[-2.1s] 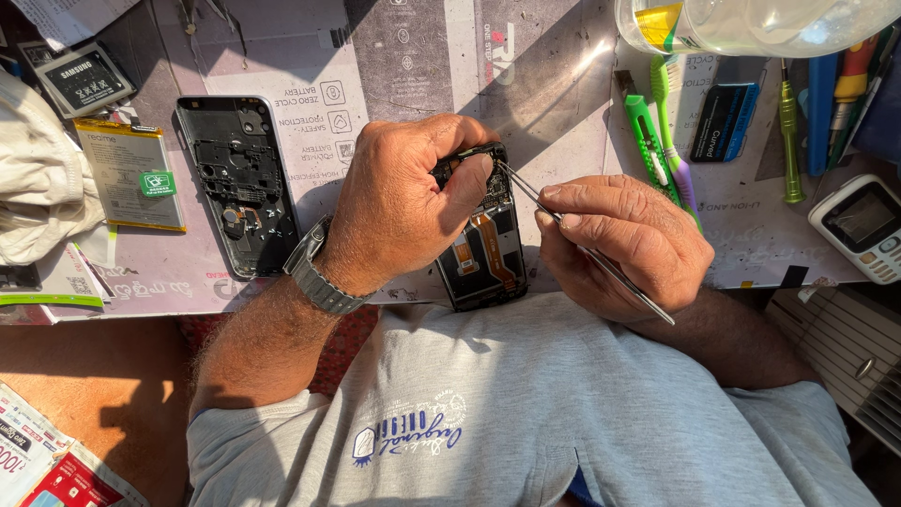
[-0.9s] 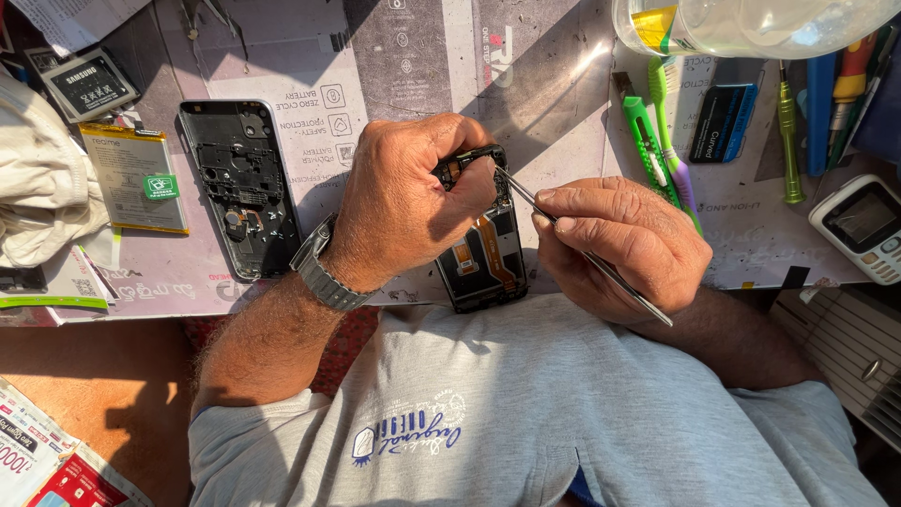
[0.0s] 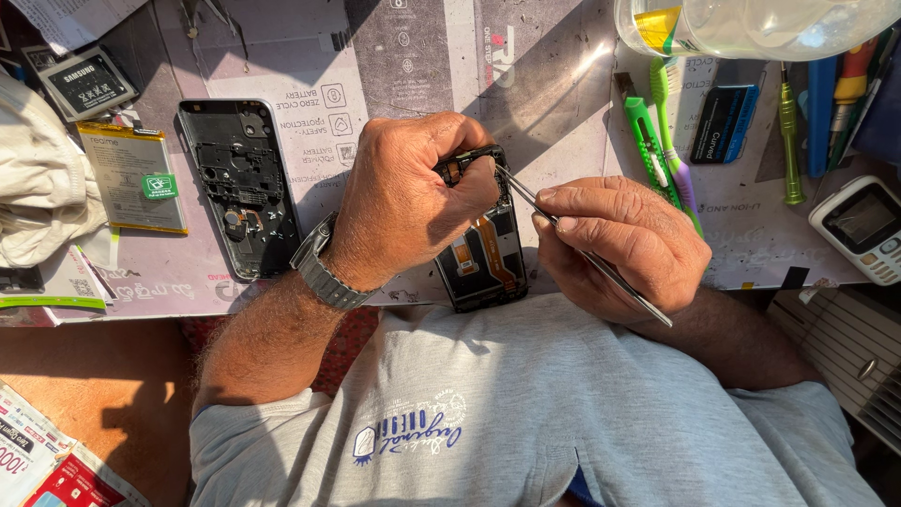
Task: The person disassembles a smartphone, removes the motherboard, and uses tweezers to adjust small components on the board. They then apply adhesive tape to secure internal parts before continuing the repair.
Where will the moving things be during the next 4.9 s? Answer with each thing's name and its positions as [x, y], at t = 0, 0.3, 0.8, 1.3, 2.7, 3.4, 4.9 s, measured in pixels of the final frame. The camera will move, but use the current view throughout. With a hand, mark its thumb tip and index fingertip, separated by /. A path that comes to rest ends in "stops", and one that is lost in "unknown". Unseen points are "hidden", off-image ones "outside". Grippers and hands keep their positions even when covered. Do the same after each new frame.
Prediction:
metal tweezers: [584, 245] [583, 245] [588, 248] [588, 249] [602, 246] [605, 250] [582, 250]
right hand: [535, 216]/[565, 218] [535, 216]/[565, 217] [537, 217]/[567, 220] [537, 215]/[567, 219] [555, 218]/[595, 220] [553, 224]/[592, 223] [536, 221]/[566, 222]

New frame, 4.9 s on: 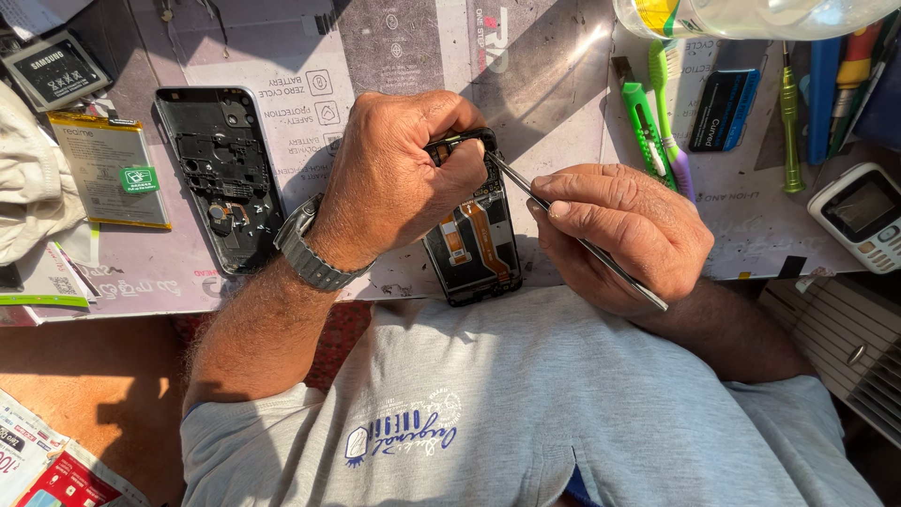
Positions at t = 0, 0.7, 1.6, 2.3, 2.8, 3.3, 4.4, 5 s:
metal tweezers: [577, 232] [577, 230] [576, 226] [574, 226] [582, 224] [585, 220] [592, 215] [593, 216]
right hand: [529, 204]/[561, 204] [534, 204]/[562, 203] [530, 197]/[558, 198] [527, 199]/[558, 199] [532, 197]/[564, 200] [533, 195]/[566, 195] [543, 193]/[572, 194] [542, 193]/[570, 194]

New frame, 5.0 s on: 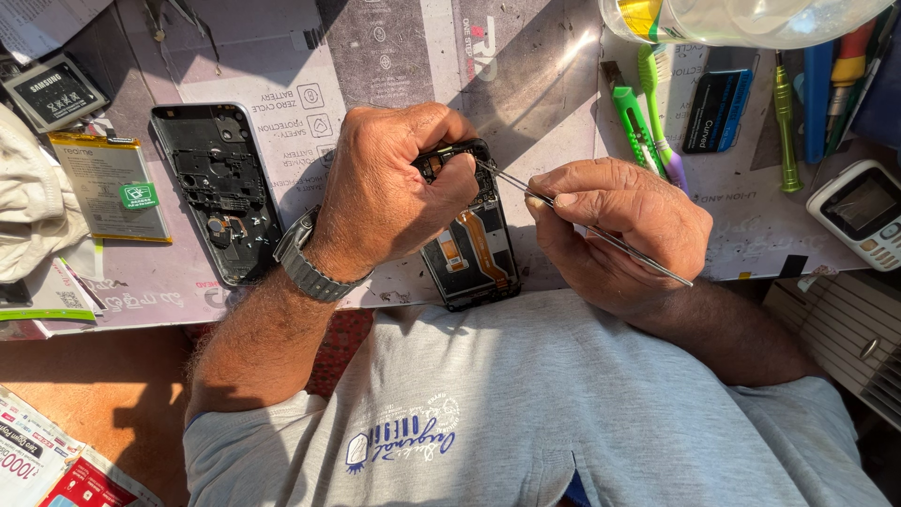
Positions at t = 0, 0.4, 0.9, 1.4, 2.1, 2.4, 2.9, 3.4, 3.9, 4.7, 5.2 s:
metal tweezers: [584, 224] [584, 223] [585, 224] [585, 224] [583, 229] [586, 233] [593, 233] [601, 241] [680, 340] [594, 304] hidden
opened smartphone with orange flex cables: [467, 225] [467, 225] [467, 226] [468, 226] [469, 227] [466, 227] [467, 225] [468, 229] [467, 242] [459, 259] [444, 280]
left hand: [465, 161]/[458, 160] [465, 157]/[461, 158] [464, 159]/[459, 158] [468, 158]/[459, 162] [471, 157]/[456, 162] [468, 159]/[455, 162] [465, 161]/[458, 157] [449, 168]/[463, 154] [444, 169]/[480, 139] [444, 186]/[439, 148] [437, 358]/[421, 316]
right hand: [533, 201]/[560, 202] [533, 200]/[561, 202] [532, 201]/[562, 202] [532, 199]/[562, 202] [525, 200]/[557, 202] [529, 202]/[565, 202] [535, 199]/[572, 199] [544, 204]/[588, 208] [635, 262]/[698, 281] [594, 273]/[578, 277] [559, 244]/[531, 247]

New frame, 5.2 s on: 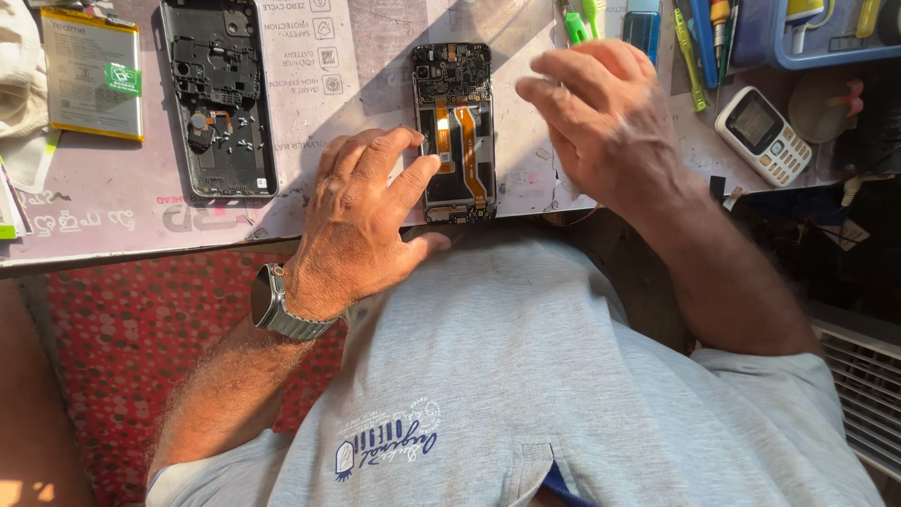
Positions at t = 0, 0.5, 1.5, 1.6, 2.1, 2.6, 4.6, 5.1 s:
opened smartphone with orange flex cables: [455, 132] [457, 121] [455, 125] [462, 123] [457, 117] [443, 107] [466, 104] [466, 104]
roll of adhesive tape: hidden hidden hidden hidden hidden hidden outside [139, 55]
left hand: [439, 244]/[434, 164] [412, 214]/[419, 156] [407, 155]/[398, 117] [406, 149]/[410, 113] [420, 172]/[433, 133] [413, 161]/[413, 145] unknown
right hand: [544, 108]/[527, 94] [512, 119]/[504, 94] [496, 138]/[486, 127] [496, 139]/[469, 123] [478, 131]/[447, 105] [474, 113]/[434, 107] [437, 178]/[459, 169] [438, 193]/[460, 181]

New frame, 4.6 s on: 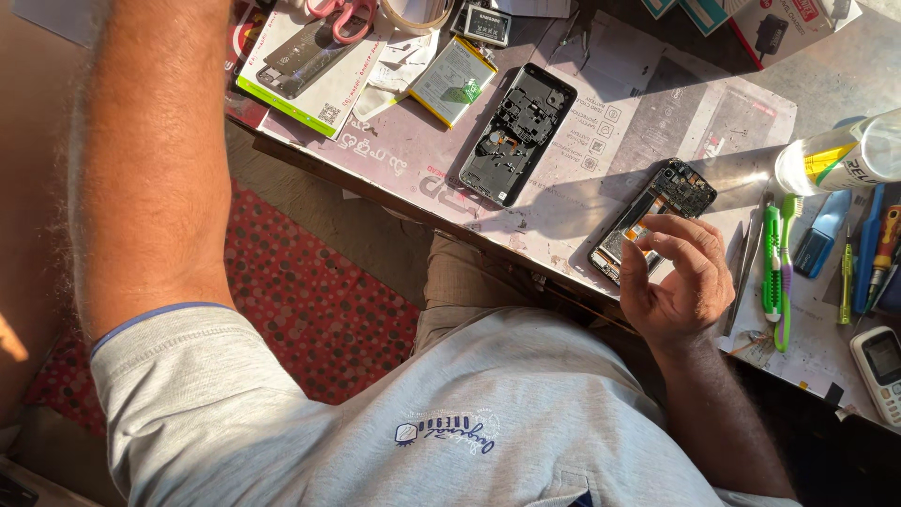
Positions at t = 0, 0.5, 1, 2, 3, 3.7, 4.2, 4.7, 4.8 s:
roll of adhesive tape: [417, 6] [542, 57] [686, 115] [662, 205] [664, 213] [653, 203] [630, 194] [742, 204] [771, 214]
pink-handled scissors: [346, 8] [346, 8] [346, 8] [346, 8] [346, 8] hidden hidden hidden [347, 55]
right hand: [624, 236]/[656, 236] [623, 244]/[659, 241] [681, 223]/[705, 161] [650, 247]/[660, 211] [665, 258]/[672, 224] [623, 245]/[655, 238] [611, 241]/[640, 227] [724, 270]/[759, 242] [756, 282]/[788, 247]

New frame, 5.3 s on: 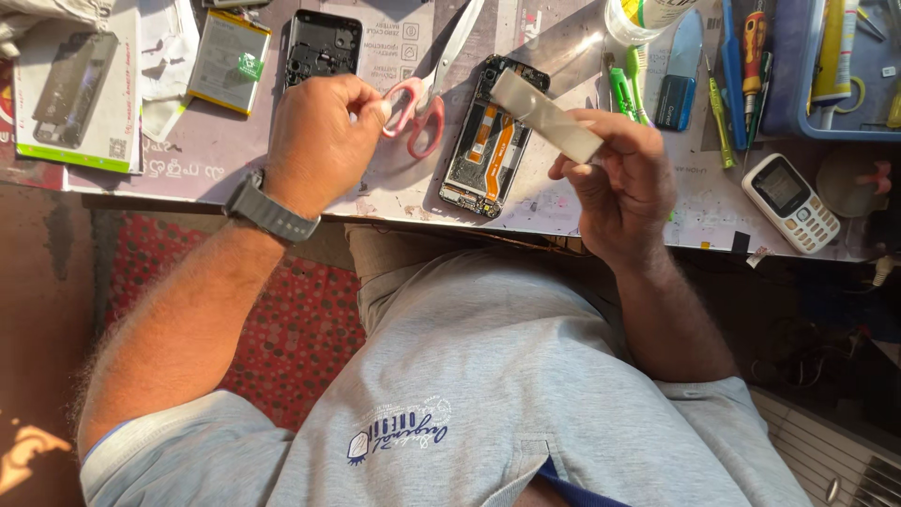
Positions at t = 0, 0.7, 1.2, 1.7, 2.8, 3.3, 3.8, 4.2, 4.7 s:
roll of adhesive tape: [546, 117] [533, 116] [520, 129] [519, 152] [509, 176] [535, 166] [462, 73] [401, 22] outside
pink-handled scissors: [432, 85] [463, 76] [463, 76] [463, 76] [463, 76] [463, 76] [463, 76] [435, 77] [426, 59]
left hand: [384, 94]/[375, 93] [489, 135]/[478, 120] [469, 122]/[459, 131] [434, 93]/[452, 125] [453, 147]/[450, 150] [484, 112]/[490, 126] [359, 43]/[380, 48] outside outside
right hand: [577, 174]/[592, 133] [511, 182]/[543, 157] [510, 196]/[534, 170] [544, 203]/[556, 171] [530, 221]/[542, 183] [575, 210]/[573, 180] [532, 125]/[545, 87] [412, 108]/[432, 90] [460, 67]/[484, 54]

